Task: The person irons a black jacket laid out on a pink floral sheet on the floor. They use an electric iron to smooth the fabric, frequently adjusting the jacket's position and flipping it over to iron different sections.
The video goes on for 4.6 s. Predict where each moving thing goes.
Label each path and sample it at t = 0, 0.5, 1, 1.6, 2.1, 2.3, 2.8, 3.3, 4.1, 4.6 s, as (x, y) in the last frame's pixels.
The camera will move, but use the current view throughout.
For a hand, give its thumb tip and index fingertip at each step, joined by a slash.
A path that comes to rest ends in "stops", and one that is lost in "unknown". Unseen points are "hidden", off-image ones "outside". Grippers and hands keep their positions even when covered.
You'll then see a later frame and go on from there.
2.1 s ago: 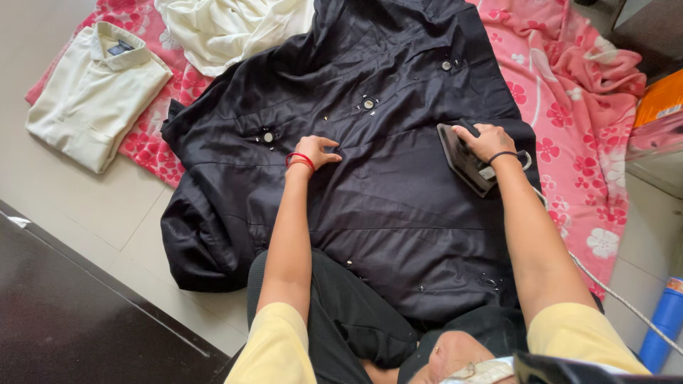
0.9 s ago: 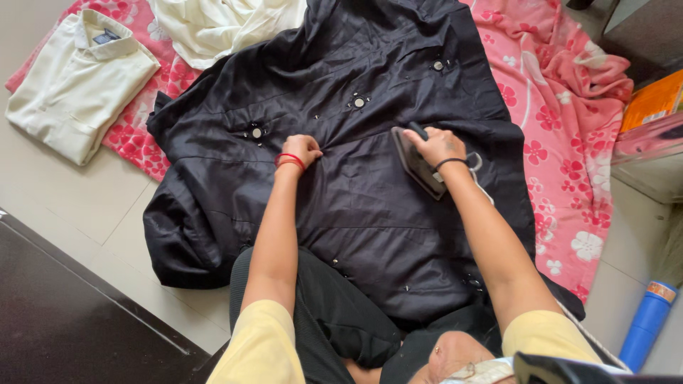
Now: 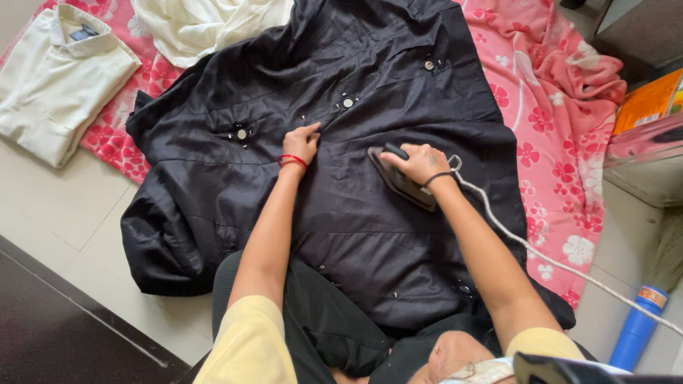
electric iron: (403, 176) (438, 151) (444, 158) (431, 166) (433, 205) (392, 200) (383, 172) (405, 178) (353, 211) (373, 189)
left hand: (320, 134)/(320, 122) (343, 138)/(345, 131) (326, 124)/(325, 124) (315, 109)/(313, 105) (452, 147)/(467, 134) (291, 130)/(285, 115) (268, 140)/(256, 120) (308, 177)/(296, 149) (294, 205)/(288, 159) (265, 177)/(261, 150)
right hand: (383, 157)/(402, 156) (445, 134)/(454, 149) (458, 147)/(461, 164) (435, 152)/(446, 154) (412, 171)/(434, 167) (375, 182)/(390, 175) (364, 148)/(386, 150) (384, 161)/(393, 158) (331, 200)/(346, 199) (358, 165)/(372, 171)

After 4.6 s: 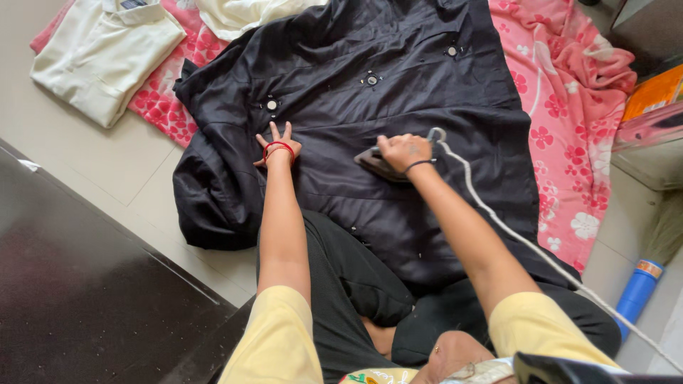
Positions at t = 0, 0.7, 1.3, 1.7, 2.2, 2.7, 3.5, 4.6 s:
electric iron: (392, 162) (374, 155) (422, 114) (425, 115) (348, 118) (365, 149) (412, 188) (503, 182)
left hand: (290, 147)/(287, 122) (330, 120)/(328, 109) (321, 122)/(304, 113) (276, 82)/(263, 68) (223, 97)/(221, 91) (243, 89)/(239, 85) (298, 86)/(292, 84) (396, 154)/(391, 138)
right hand: (381, 138)/(392, 147) (362, 137)/(372, 145) (428, 83)/(437, 98) (427, 86)/(436, 99) (341, 92)/(355, 103) (352, 137)/(369, 140) (402, 183)/(411, 190) (517, 150)/(516, 165)

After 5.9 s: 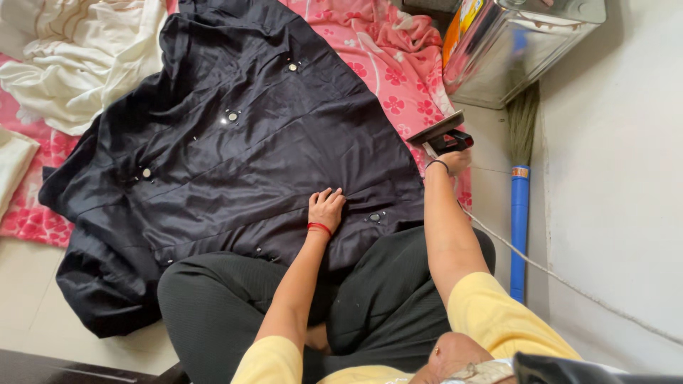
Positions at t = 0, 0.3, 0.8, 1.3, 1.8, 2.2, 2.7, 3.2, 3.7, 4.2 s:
black jacket: (243, 171) (248, 168) (248, 166) (249, 174) (250, 157) (273, 193) (279, 198) (262, 191) (243, 178) (237, 179)
left hand: (344, 200)/(342, 196) (343, 203)/(344, 199) (347, 207)/(347, 200) (205, 231)/(199, 202) (201, 205)/(196, 199) (215, 245)/(211, 235) (222, 247)/(218, 245) (155, 148)/(148, 136) (133, 139)/(118, 143) (116, 126)/(107, 129)
right hand: (469, 149)/(454, 147) (441, 132)/(442, 124) (449, 127)/(440, 118) (362, 136)/(380, 116) (384, 124)/(373, 103) (425, 194)/(416, 183) (448, 242)/(441, 236) (363, 121)/(364, 116) (308, 47)/(314, 45) (267, 22)/(279, 20)

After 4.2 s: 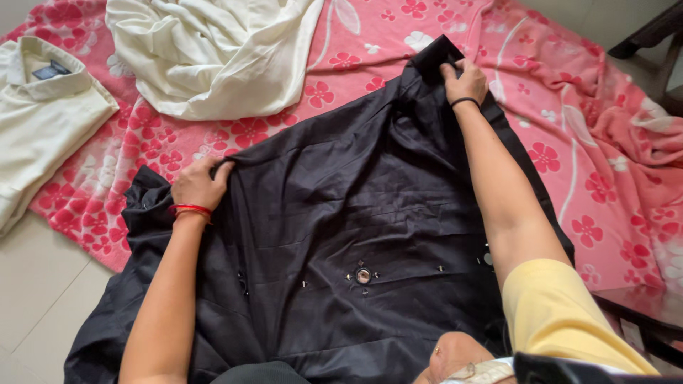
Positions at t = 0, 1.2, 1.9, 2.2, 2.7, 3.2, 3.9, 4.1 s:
electric iron: (645, 320) (645, 320) (645, 320) (645, 320) (645, 320) (645, 320) (658, 301) (651, 279)
black jacket: (339, 254) (329, 248) (331, 248) (334, 247) (350, 243) (352, 261) stops
left hand: (230, 163)/(218, 161) (197, 156)/(196, 155) (216, 159)/(206, 161) (217, 161)/(206, 161) (261, 176)/(238, 152) outside/(438, 362) outside/(533, 357) outside/(524, 367)
right hand: (448, 64)/(463, 63) (482, 53)/(486, 51) (449, 63)/(468, 63) (489, 57)/(503, 57) (503, 225)/(503, 218) (532, 310)/(541, 302) outside (674, 298)/outside

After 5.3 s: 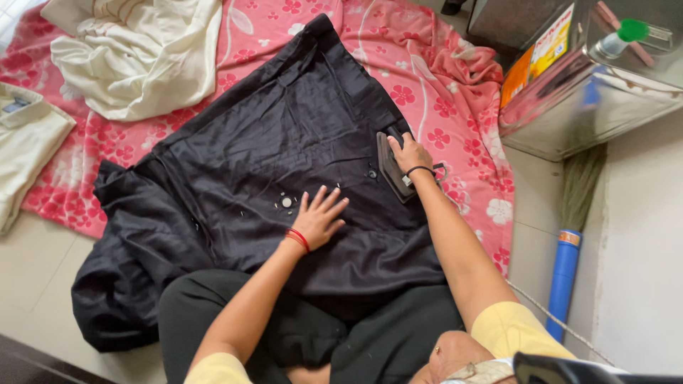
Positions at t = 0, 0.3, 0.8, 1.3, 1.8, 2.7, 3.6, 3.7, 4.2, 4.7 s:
electric iron: (397, 163) (392, 146) (420, 189) (416, 211) (369, 221) (361, 208) (319, 206) (318, 202) (320, 208) (323, 232)
left hand: (342, 224)/(346, 201) (346, 232)/(346, 202) (353, 254)/(363, 235) (348, 283)/(356, 263) (329, 280)/(337, 264) (315, 245)/(309, 215) (295, 237)/(297, 223) (256, 229)/(254, 229) (207, 270)/(168, 244) (228, 230)/(213, 208)
right hand: (389, 138)/(404, 141) (383, 120)/(399, 121) (413, 164)/(419, 174) (410, 190)/(427, 188) (355, 202)/(369, 198) (349, 186)/(359, 187) (301, 183)/(314, 187) (300, 179)/(312, 183) (301, 190)/(313, 192) (300, 227)/(310, 222)

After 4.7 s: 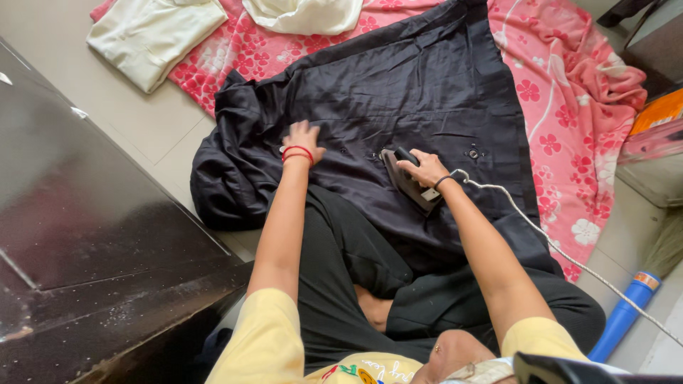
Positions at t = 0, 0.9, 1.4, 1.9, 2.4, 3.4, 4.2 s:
electric iron: (411, 179) (401, 175) (427, 142) (424, 130) (382, 134) (449, 128) (407, 127)
left hand: (323, 151)/(317, 128) (315, 173)/(309, 125) (315, 157)/(303, 116) (323, 152)/(313, 113) (310, 146)/(310, 115) (302, 136)/(293, 116) (344, 160)/(329, 114)
right hand: (399, 164)/(406, 165) (380, 170)/(393, 162) (407, 137)/(424, 133) (406, 125)/(419, 123) (361, 128)/(375, 126) (434, 110)/(449, 115) (387, 118)/(403, 121)

